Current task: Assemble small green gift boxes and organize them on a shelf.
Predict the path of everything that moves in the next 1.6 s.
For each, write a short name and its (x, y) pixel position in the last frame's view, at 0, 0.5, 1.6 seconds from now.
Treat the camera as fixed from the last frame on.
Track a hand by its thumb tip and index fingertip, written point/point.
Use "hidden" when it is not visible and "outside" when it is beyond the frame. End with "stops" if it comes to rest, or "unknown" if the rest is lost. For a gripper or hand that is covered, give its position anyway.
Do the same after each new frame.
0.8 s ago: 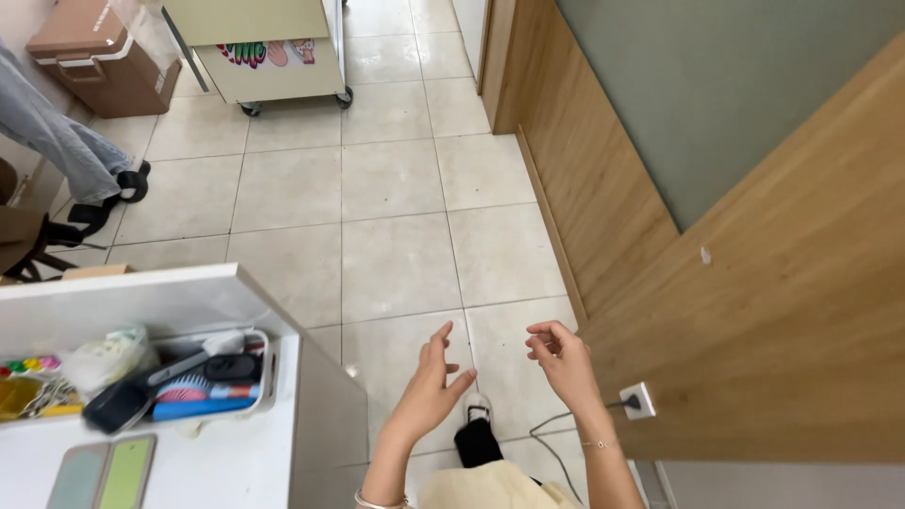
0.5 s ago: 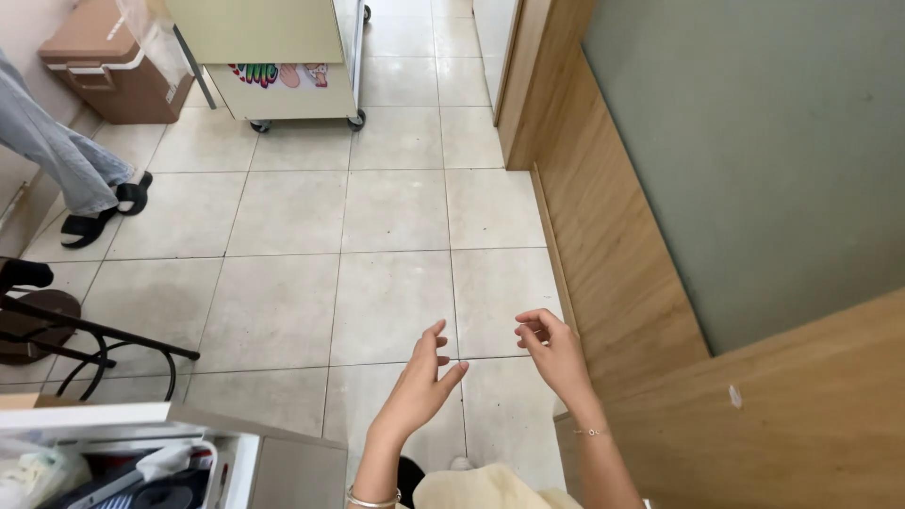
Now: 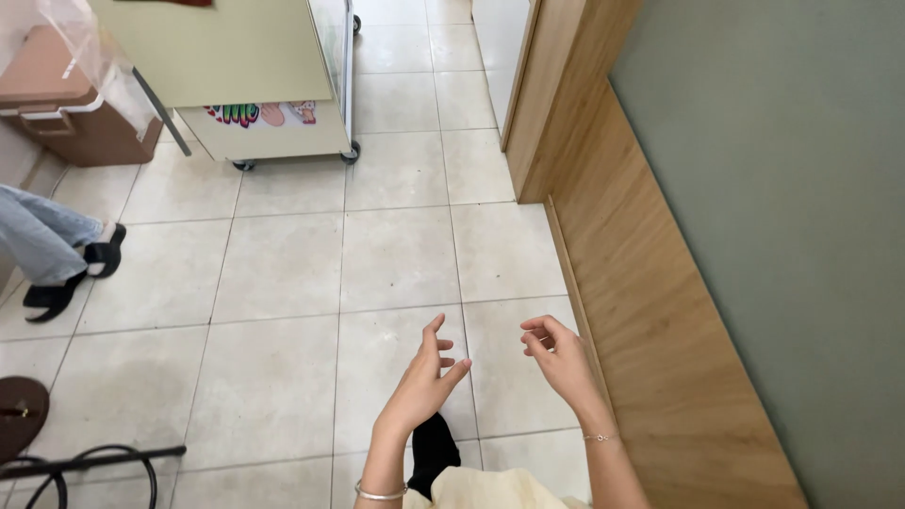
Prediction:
left hand: (470, 363)/(439, 319) (433, 162)/(417, 141) outside
right hand: (528, 337)/(524, 332) (485, 170)/(485, 169) outside

